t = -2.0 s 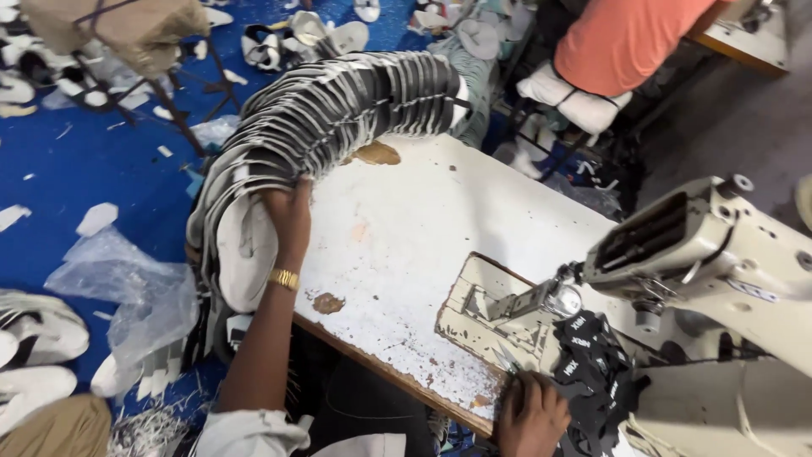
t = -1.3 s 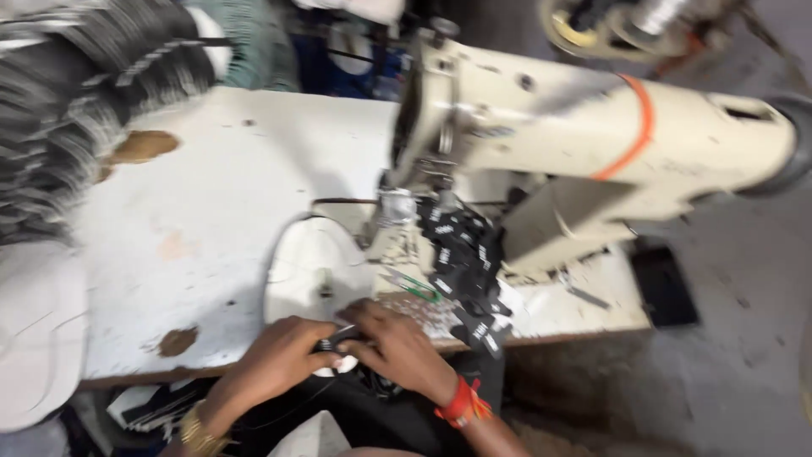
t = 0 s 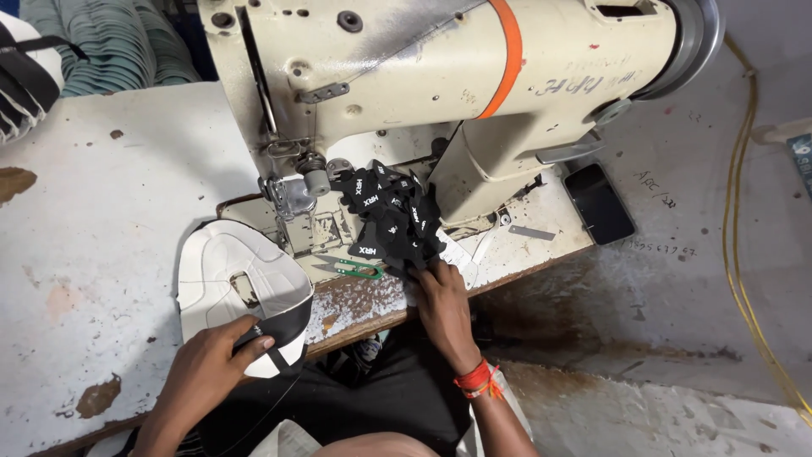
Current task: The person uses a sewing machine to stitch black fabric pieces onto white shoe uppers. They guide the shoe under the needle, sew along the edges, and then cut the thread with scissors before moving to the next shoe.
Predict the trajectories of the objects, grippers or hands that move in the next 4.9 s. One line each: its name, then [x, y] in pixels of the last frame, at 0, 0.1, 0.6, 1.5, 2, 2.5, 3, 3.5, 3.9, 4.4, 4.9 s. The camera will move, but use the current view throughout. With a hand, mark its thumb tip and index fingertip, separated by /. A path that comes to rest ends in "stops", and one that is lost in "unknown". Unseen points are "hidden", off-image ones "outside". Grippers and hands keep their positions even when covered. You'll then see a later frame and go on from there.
white and black shoe upper: [244, 292] [243, 292] [243, 292] [218, 301] [198, 312] [190, 313] [194, 311] [206, 322] [232, 345] [258, 338] [272, 237]
black HRX fabric patch: hidden hidden hidden [431, 289] [257, 338] [248, 342] [250, 340] [246, 340] [244, 355] [264, 347] [281, 230]
pile of black HRX patches: [396, 222] [395, 222] [398, 227] [322, 258] stops
left hand: [269, 343]/[254, 337] [269, 344]/[254, 339] [269, 342]/[253, 335] [252, 332]/[241, 312] [236, 332]/[222, 310] [233, 339]/[226, 314] [237, 329]/[226, 316] [231, 329]/[226, 320] [233, 341]/[233, 327] [261, 332]/[244, 305] [282, 213]/[259, 206]
right hand: [421, 294]/[419, 272] [422, 296]/[421, 277] [460, 271]/[469, 240] [438, 291]/[431, 267] [290, 332]/[290, 326] [282, 335]/[285, 331] [278, 335]/[282, 329] [283, 342]/[281, 315] [301, 362]/[258, 345] [327, 356]/[265, 351] [332, 246]/[277, 229]

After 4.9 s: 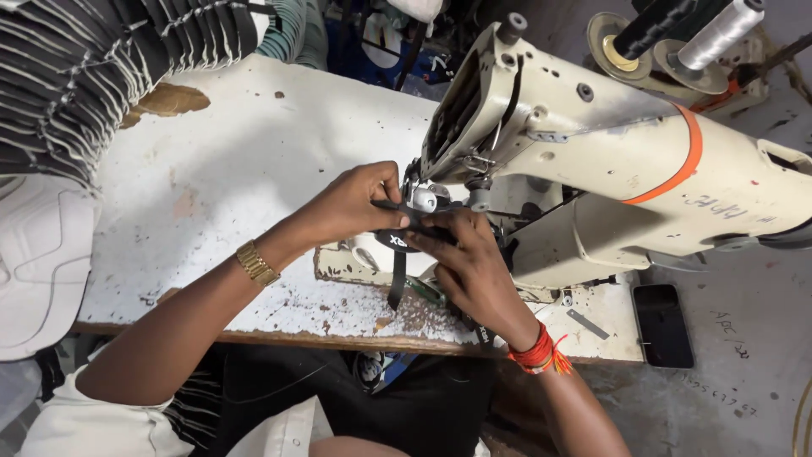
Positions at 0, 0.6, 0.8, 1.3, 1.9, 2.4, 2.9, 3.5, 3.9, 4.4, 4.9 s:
white and black shoe upper: [393, 239] [392, 232] [393, 232] [393, 231] [391, 223] [389, 217] stops
black HRX fabric patch: [403, 236] [404, 223] [405, 225] [406, 221] [402, 209] [400, 197] [403, 191] [407, 193] [406, 194] [401, 189] [393, 184]
left hand: [406, 222]/[391, 207] [408, 208]/[390, 195] [409, 208]/[391, 194] [402, 212]/[394, 194] [397, 203]/[400, 183] [398, 188]/[407, 174] [408, 181]/[409, 155] [391, 192]/[389, 166] [392, 188]/[396, 166] [391, 181]/[396, 164] [382, 186]/[381, 163]
right hand: [441, 268]/[408, 235] [446, 255]/[410, 220] [444, 255]/[409, 219] [445, 252]/[414, 215] [444, 250]/[417, 213] [415, 250]/[411, 209] [398, 251]/[405, 206] [394, 253]/[405, 209] [397, 253]/[404, 209] [402, 247]/[406, 205] [416, 239]/[407, 206]

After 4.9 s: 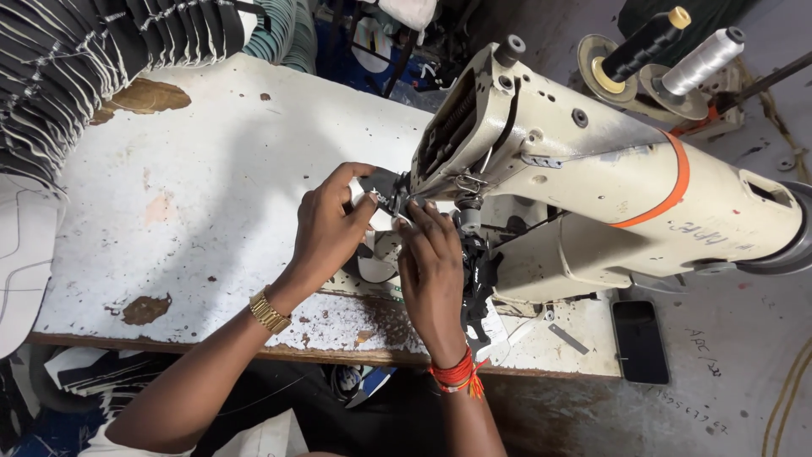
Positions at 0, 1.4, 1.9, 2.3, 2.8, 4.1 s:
white and black shoe upper: [379, 225] [376, 245] [379, 252] [379, 252] [395, 245] [392, 248]
black HRX fabric patch: [384, 194] [383, 209] [377, 217] stops
left hand: [373, 196]/[373, 172] [385, 224]/[396, 198] [386, 235]/[392, 202] [385, 232]/[389, 194] [387, 253]/[388, 203] [386, 223]/[389, 204]
right hand: [407, 251]/[398, 217] [424, 257]/[408, 216] [430, 252]/[404, 216] [425, 248]/[402, 210] [439, 248]/[432, 239] [412, 233]/[412, 220]

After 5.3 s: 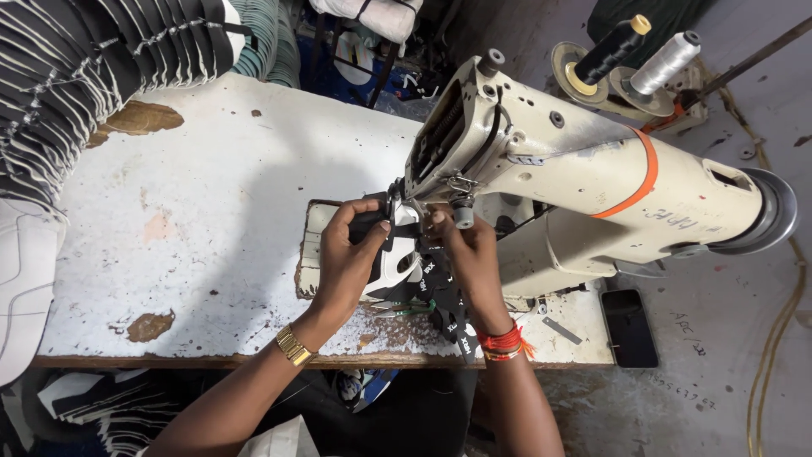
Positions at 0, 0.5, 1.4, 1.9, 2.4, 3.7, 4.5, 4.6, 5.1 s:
black HRX fabric patch: [376, 228] [379, 230] [380, 232] [381, 232] [380, 232] [377, 229] [377, 220] [377, 217] [380, 210]
left hand: [389, 226]/[385, 210] [387, 226]/[383, 209] [390, 226]/[384, 210] [392, 227]/[387, 213] [390, 226]/[386, 212] [386, 225]/[385, 213] [383, 218]/[385, 203] [384, 223]/[385, 202] [388, 222]/[390, 192]
right hand: [432, 218]/[426, 219] [420, 228]/[420, 229] [409, 232]/[411, 227] [435, 218]/[431, 223] [419, 230]/[418, 227] [404, 236]/[416, 229] [409, 222]/[415, 213] [413, 234]/[424, 223] [394, 259]/[397, 247]

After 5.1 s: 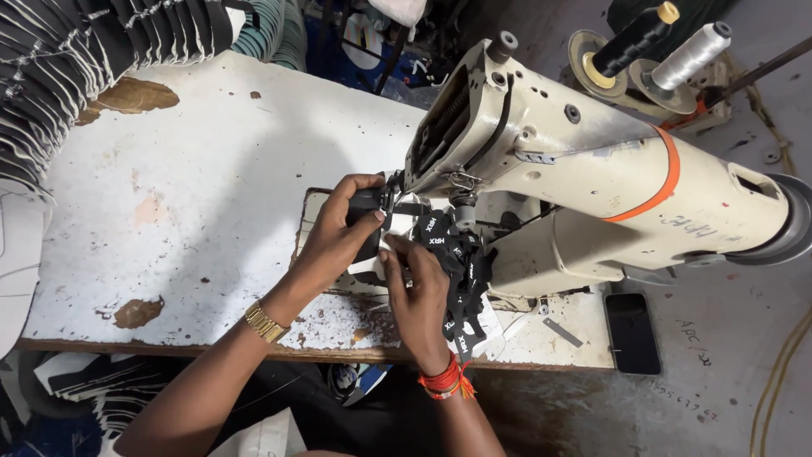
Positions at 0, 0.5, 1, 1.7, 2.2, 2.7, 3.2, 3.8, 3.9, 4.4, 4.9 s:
white and black shoe upper: [381, 234] [374, 233] [380, 232] [380, 227] [368, 227] [370, 234] [369, 229] [375, 219] [377, 215] [386, 198] [391, 188]
black HRX fabric patch: [373, 203] [373, 189] [375, 193] [380, 194] [380, 217] [374, 223] [375, 216] [384, 208] [386, 206] [389, 194] [386, 179]
left hand: [381, 216]/[384, 184] [378, 203]/[385, 174] [374, 203]/[385, 183] [375, 179]/[383, 156] [371, 214]/[360, 181] [361, 220]/[345, 191] [357, 219]/[345, 194] [368, 205]/[354, 175] [370, 198]/[358, 168] [373, 173]/[374, 151] [375, 161]/[389, 144]
right hand: [386, 254]/[390, 242] [394, 234]/[394, 219] [400, 229]/[398, 216] [409, 222]/[402, 209] [396, 247]/[395, 224] [403, 242]/[394, 220] [410, 234]/[395, 207] [419, 237]/[405, 202] [418, 237]/[407, 201] [414, 239]/[408, 204] [515, 272]/[525, 244]

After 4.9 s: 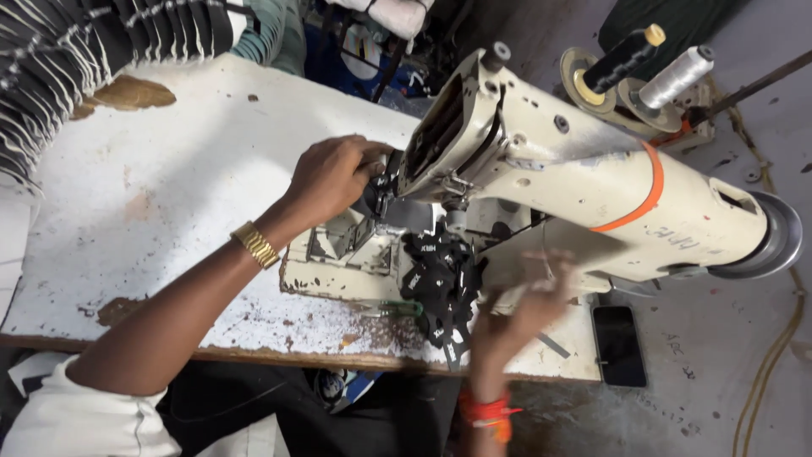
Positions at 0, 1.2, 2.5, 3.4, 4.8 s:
white and black shoe upper: [391, 197] [387, 193] [364, 199] stops
white and black shoe upper: [13, 241] [13, 241] [234, 289] [308, 270] [273, 306]
black HRX fabric patch: hidden hidden hidden [432, 271] [321, 337]
left hand: [374, 169]/[389, 152] [361, 176]/[361, 134] [296, 343]/[295, 334] [310, 331]/[302, 312] [304, 320]/[318, 299]
right hand: [511, 282]/[522, 255] [425, 316]/[436, 291] unknown

